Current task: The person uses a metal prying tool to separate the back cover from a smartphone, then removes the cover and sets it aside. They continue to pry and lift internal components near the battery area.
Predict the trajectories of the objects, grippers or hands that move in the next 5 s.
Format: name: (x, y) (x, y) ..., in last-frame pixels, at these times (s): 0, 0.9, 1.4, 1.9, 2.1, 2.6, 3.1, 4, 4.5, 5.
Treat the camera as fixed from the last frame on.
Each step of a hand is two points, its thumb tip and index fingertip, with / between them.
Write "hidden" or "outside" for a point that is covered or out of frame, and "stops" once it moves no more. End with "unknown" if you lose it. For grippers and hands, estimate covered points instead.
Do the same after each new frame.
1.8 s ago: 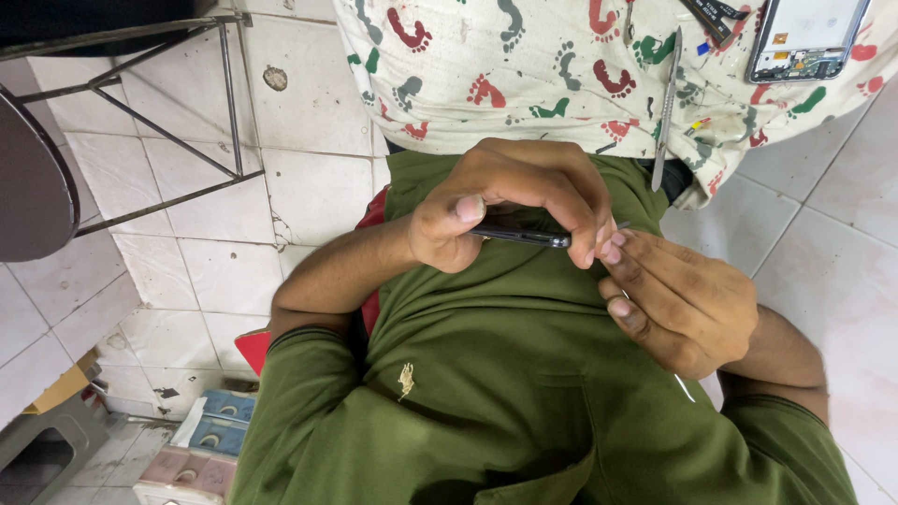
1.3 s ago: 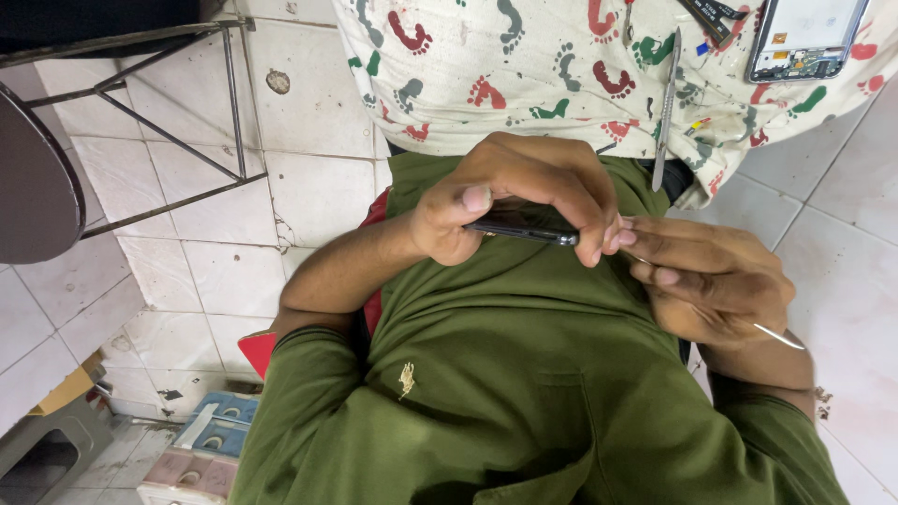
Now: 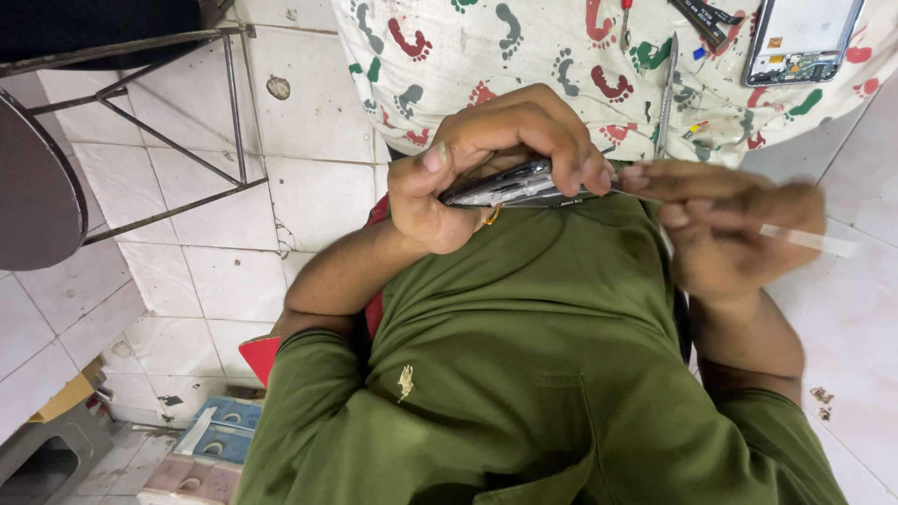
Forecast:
opened smartphone: (519, 188) (492, 215) (505, 221) (515, 228) (515, 231) (516, 225) (519, 194) (528, 157) (536, 176) (554, 154)
metal scalpel prying tool: (730, 222) (720, 240) (713, 242) (672, 293) (667, 304) (660, 309) (706, 226) (700, 143) (707, 175) (741, 139)
second metal scalpel tool: (666, 107) (666, 107) (666, 107) (666, 107) (666, 107) (666, 107) (666, 107) (832, 228) (713, 217) (748, 142)
left hand: (431, 136)/(561, 184) (430, 184)/(557, 241) (445, 198)/(573, 238) (454, 214)/(570, 249) (457, 214)/(571, 251) (462, 201)/(568, 247) (454, 165)/(557, 207) (404, 90)/(521, 130) (464, 134)/(552, 154) (545, 142)/(575, 56)
right hand: (653, 214)/(672, 209) (652, 242)/(668, 232) (621, 224)/(666, 232) (603, 255)/(652, 266) (605, 269)/(652, 278) (604, 261)/(633, 272) (686, 193)/(708, 162) (875, 267)/(857, 242) (708, 222)/(723, 209) (705, 142)/(728, 129)

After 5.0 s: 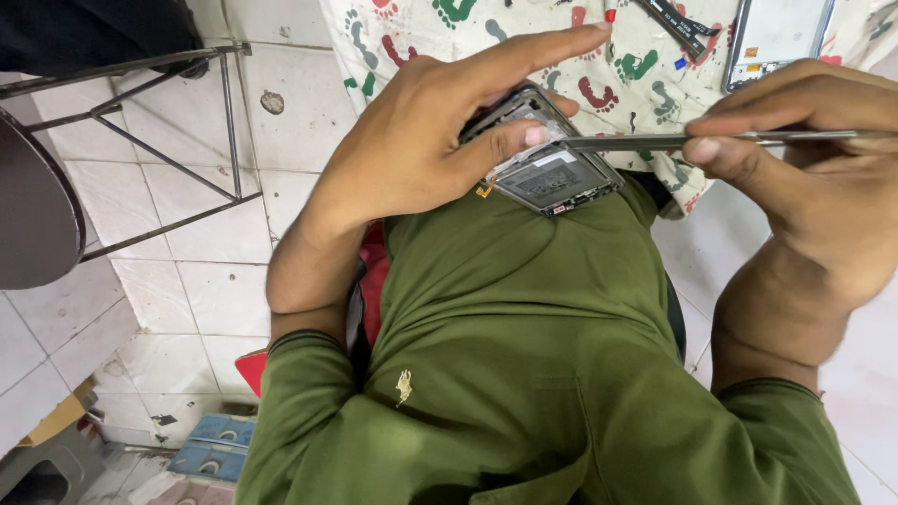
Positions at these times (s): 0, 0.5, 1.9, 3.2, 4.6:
opened smartphone: (544, 157) (546, 158) (579, 226) (582, 232) (563, 182)
metal scalpel prying tool: (723, 139) (711, 80) (689, 290) (700, 259) (688, 227)
second metal scalpel tool: (730, 142) (750, 144) (672, 100) stops
gray phone battery: (550, 178) (543, 165) hidden hidden (559, 204)
left hand: (536, 145)/(563, 63) (582, 114)/(549, 102) (590, 236)/(613, 186) (578, 242)/(608, 191) (574, 153)/(608, 107)
right hand: (690, 144)/(712, 131) (757, 141)/(742, 129) (629, 269)/(617, 257) (632, 248)/(622, 241) (633, 207)/(624, 217)

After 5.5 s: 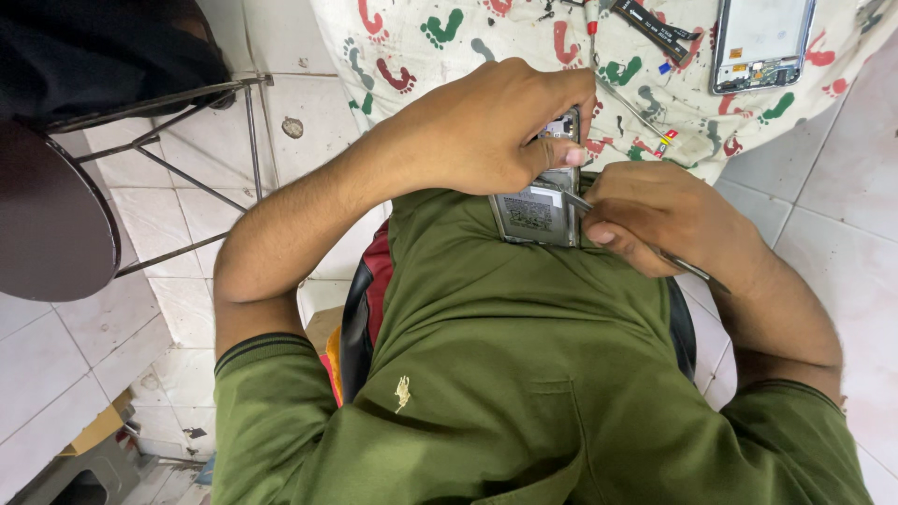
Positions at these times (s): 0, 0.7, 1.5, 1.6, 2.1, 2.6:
opened smartphone: (542, 180) (547, 184) (547, 166) (547, 164) (536, 162) (531, 150)
metal scalpel prying tool: (645, 241) (653, 216) (650, 250) (663, 248) (639, 72) (636, 79)
gray phone battery: (533, 212) (540, 214) (536, 217) (536, 214) (520, 238) (509, 215)
left hand: (575, 157)/(575, 124) (578, 165)/(584, 128) (563, 190)/(591, 90) (564, 188)/(597, 81) (513, 215)/(568, 67) (531, 199)/(570, 74)
right hand: (586, 236)/(596, 219) (595, 207)/(604, 224) (590, 239)/(597, 245) (622, 240)/(614, 248) (635, 142)/(618, 116) (510, 250)/(511, 204)

